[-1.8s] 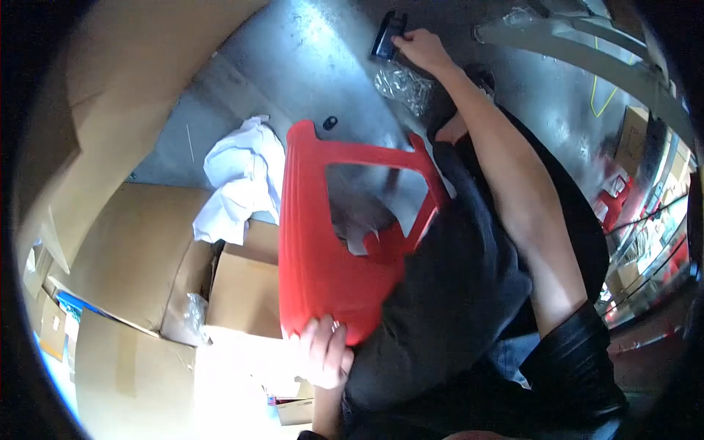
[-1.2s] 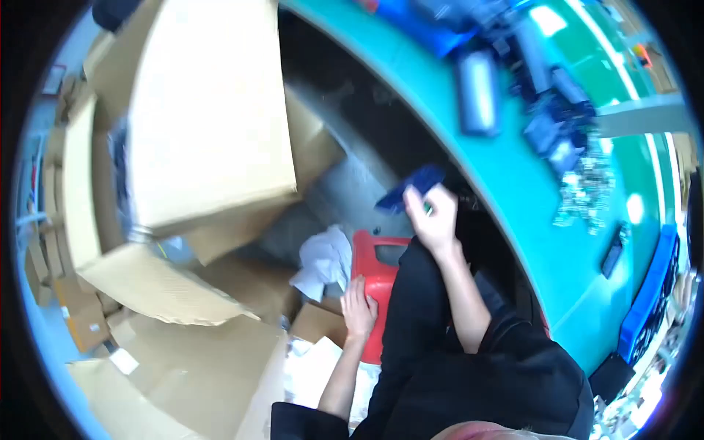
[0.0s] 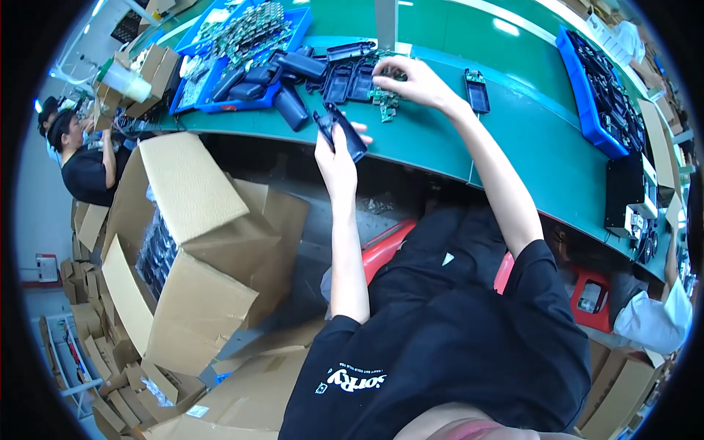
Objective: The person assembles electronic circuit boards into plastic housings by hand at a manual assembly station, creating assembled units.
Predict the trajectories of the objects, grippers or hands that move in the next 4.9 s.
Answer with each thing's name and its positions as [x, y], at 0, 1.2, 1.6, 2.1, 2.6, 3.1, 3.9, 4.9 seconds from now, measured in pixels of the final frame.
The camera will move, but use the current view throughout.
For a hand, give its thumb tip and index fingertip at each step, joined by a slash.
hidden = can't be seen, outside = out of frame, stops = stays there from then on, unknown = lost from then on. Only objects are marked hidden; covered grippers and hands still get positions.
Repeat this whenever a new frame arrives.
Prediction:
dark plastic housing: [342, 132] [450, 134] [438, 131] [445, 133] [454, 130] [453, 133] [462, 134] [464, 137]
left hand: [336, 123]/[347, 115] [456, 124]/[455, 118] [448, 123]/[443, 114] [454, 126]/[440, 113] [468, 127]/[449, 112] [468, 122]/[459, 116] [465, 123]/[463, 116] [459, 123]/[462, 116]
right hand: [375, 79]/[381, 77] [475, 131]/[473, 119] [468, 130]/[466, 109] [471, 126]/[466, 110] [482, 124]/[479, 107] [481, 128]/[482, 116] [473, 124]/[475, 115] [474, 129]/[474, 116]

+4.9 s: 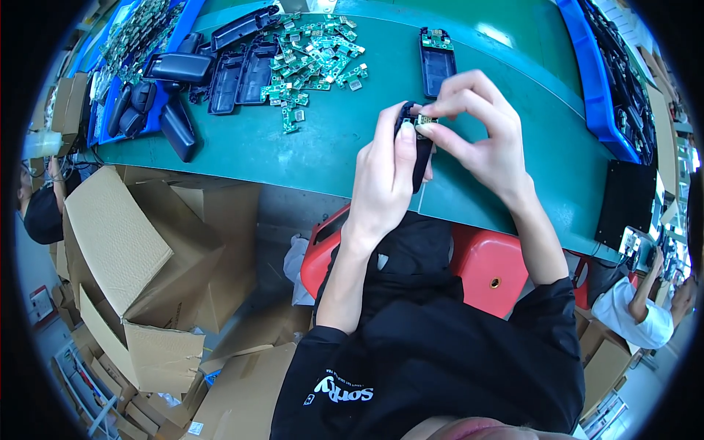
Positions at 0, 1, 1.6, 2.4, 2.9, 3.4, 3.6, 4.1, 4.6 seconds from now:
dark plastic housing: [415, 146] [404, 149] [417, 151] [406, 149] [409, 144] [395, 144] [398, 145] [398, 148] [414, 143]
small green circuit board: [424, 121] [407, 122] [420, 129] [412, 123] [413, 115] [397, 111] [401, 113] [402, 116] [420, 116]
left hand: [407, 126]/[414, 108] [384, 116]/[411, 111] [403, 123]/[420, 118] [384, 118]/[415, 111] [391, 111]/[421, 115] [372, 104]/[410, 111] [374, 106]/[411, 113] [378, 109]/[416, 113] [395, 109]/[429, 110]
right hand: [433, 129]/[434, 109] [426, 134]/[412, 96] [425, 131]/[415, 101] [425, 144]/[407, 97] [424, 131]/[409, 94] [424, 123]/[404, 89] [426, 132]/[407, 89] [424, 135]/[407, 93] [424, 140]/[411, 98]

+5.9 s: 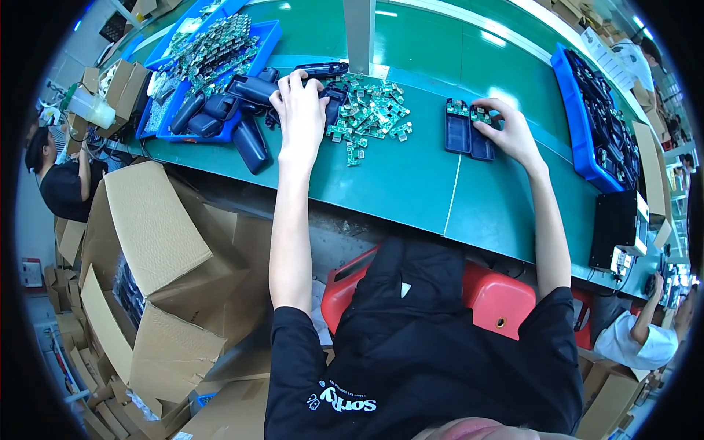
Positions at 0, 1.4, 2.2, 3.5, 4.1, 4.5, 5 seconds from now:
dark plastic housing: [329, 104] [413, 172] [418, 180] [411, 183] [414, 181] [423, 179] [514, 143]
small green circuit board: hidden [422, 162] [423, 159] [415, 162] [417, 162] [427, 160] [516, 124]
left hand: [324, 100]/[318, 85] [423, 174]/[408, 140] [416, 166]/[417, 151] [402, 162]/[419, 155] [401, 160]/[418, 154] [404, 159]/[422, 151] [304, 127]/[295, 118]
right hand: [477, 125]/[473, 105] [429, 169]/[422, 151] [431, 165]/[430, 153] [424, 178]/[411, 148] [426, 180]/[411, 152] [428, 170]/[422, 132] [517, 133]/[512, 110]

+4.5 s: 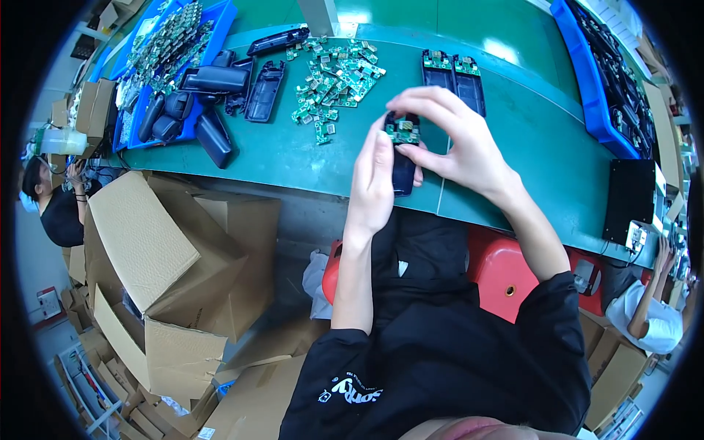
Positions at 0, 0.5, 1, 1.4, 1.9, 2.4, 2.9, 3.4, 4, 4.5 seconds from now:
dark plastic housing: [401, 153] [515, 99] [494, 97] stops
dark plastic housing: [265, 91] [265, 91] [266, 74] [253, 124] [368, 142] [398, 149] [406, 155] [403, 155] [397, 156] [398, 158]
small green circuit board: [403, 131] [516, 78] [503, 77] [491, 77] stops
small green circuit board: hidden hidden hidden [364, 79] [372, 112] [396, 128] [404, 133] [401, 136] stops
left hand: [378, 130]/[403, 117] [261, 110]/[251, 103] [279, 81]/[257, 63] [270, 118]/[269, 112] [367, 135]/[362, 107] [398, 138]/[397, 114] [398, 143]/[404, 121] [400, 143]/[404, 120] [379, 138]/[400, 122] [381, 139]/[403, 126]
right hand: [409, 140]/[395, 95] [517, 88]/[510, 61] [446, 59]/[433, 33] [378, 78]/[367, 63] [401, 102]/[385, 91] [417, 131]/[412, 113] [420, 138]/[420, 124] [416, 142]/[416, 125] [415, 143]/[395, 106] [414, 152]/[398, 118]

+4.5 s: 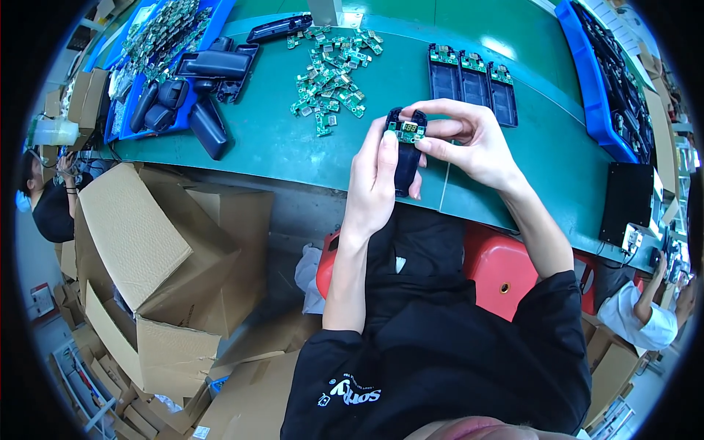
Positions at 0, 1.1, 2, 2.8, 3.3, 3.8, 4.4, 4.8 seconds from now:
dark plastic housing: [405, 152] [543, 101] [534, 107] stops
dark plastic housing: [209, 128] [209, 128] [212, 110] [390, 161] [397, 159] [396, 160] [390, 160] [390, 161]
small green circuit board: [407, 131] [547, 81] [537, 89] stops
left hand: [387, 131]/[409, 119] [424, 144]/[428, 119] [224, 109]/[191, 111] [395, 153]/[393, 119] [404, 155]/[405, 125] [403, 156]/[406, 127] [366, 135]/[400, 130] [364, 136]/[399, 128]
right hand: [420, 146]/[404, 110] [547, 89]/[545, 64] [366, 100]/[358, 75] [398, 140]/[395, 121] [407, 141]/[403, 126] [406, 141]/[405, 127] [408, 143]/[381, 109] [404, 148]/[377, 111]

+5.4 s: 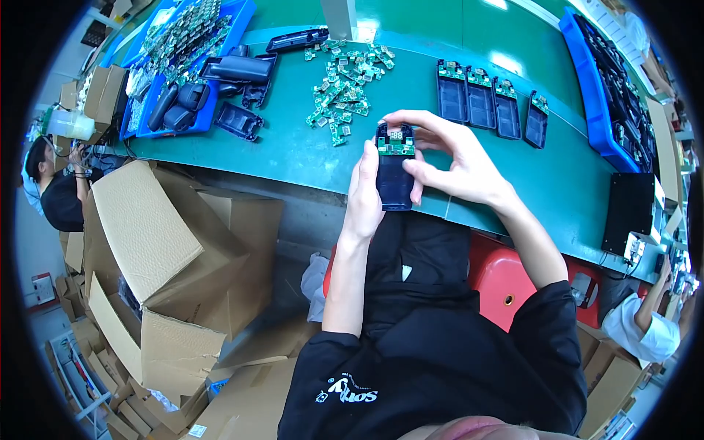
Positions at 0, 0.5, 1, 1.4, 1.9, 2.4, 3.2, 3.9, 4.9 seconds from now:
dark plastic housing: [396, 167] [524, 121] [566, 142] stops
dark plastic housing: [239, 121] [239, 121] [239, 121] [239, 121] [246, 121] [239, 125] [404, 154] [406, 157] [398, 159]
small green circuit board: [396, 143] [533, 96] [569, 127] stops
small green circuit board: hidden hidden hidden hidden [328, 89] [381, 99] [409, 133] [407, 137] [401, 136]
left hand: [366, 144]/[408, 142] [386, 148]/[415, 137] [438, 182]/[435, 186] [385, 147]/[389, 154] [236, 126]/[241, 97] [243, 135]/[222, 117] [415, 145]/[417, 121] [414, 148]/[417, 126] [384, 133]/[408, 128]
right hand: [407, 164]/[391, 119] [527, 110]/[530, 74] [566, 127]/[564, 104] [359, 92]/[347, 71] [333, 93]/[327, 82] [386, 101]/[382, 88] [421, 136]/[421, 121] [419, 137]/[418, 123] [416, 148]/[393, 120]

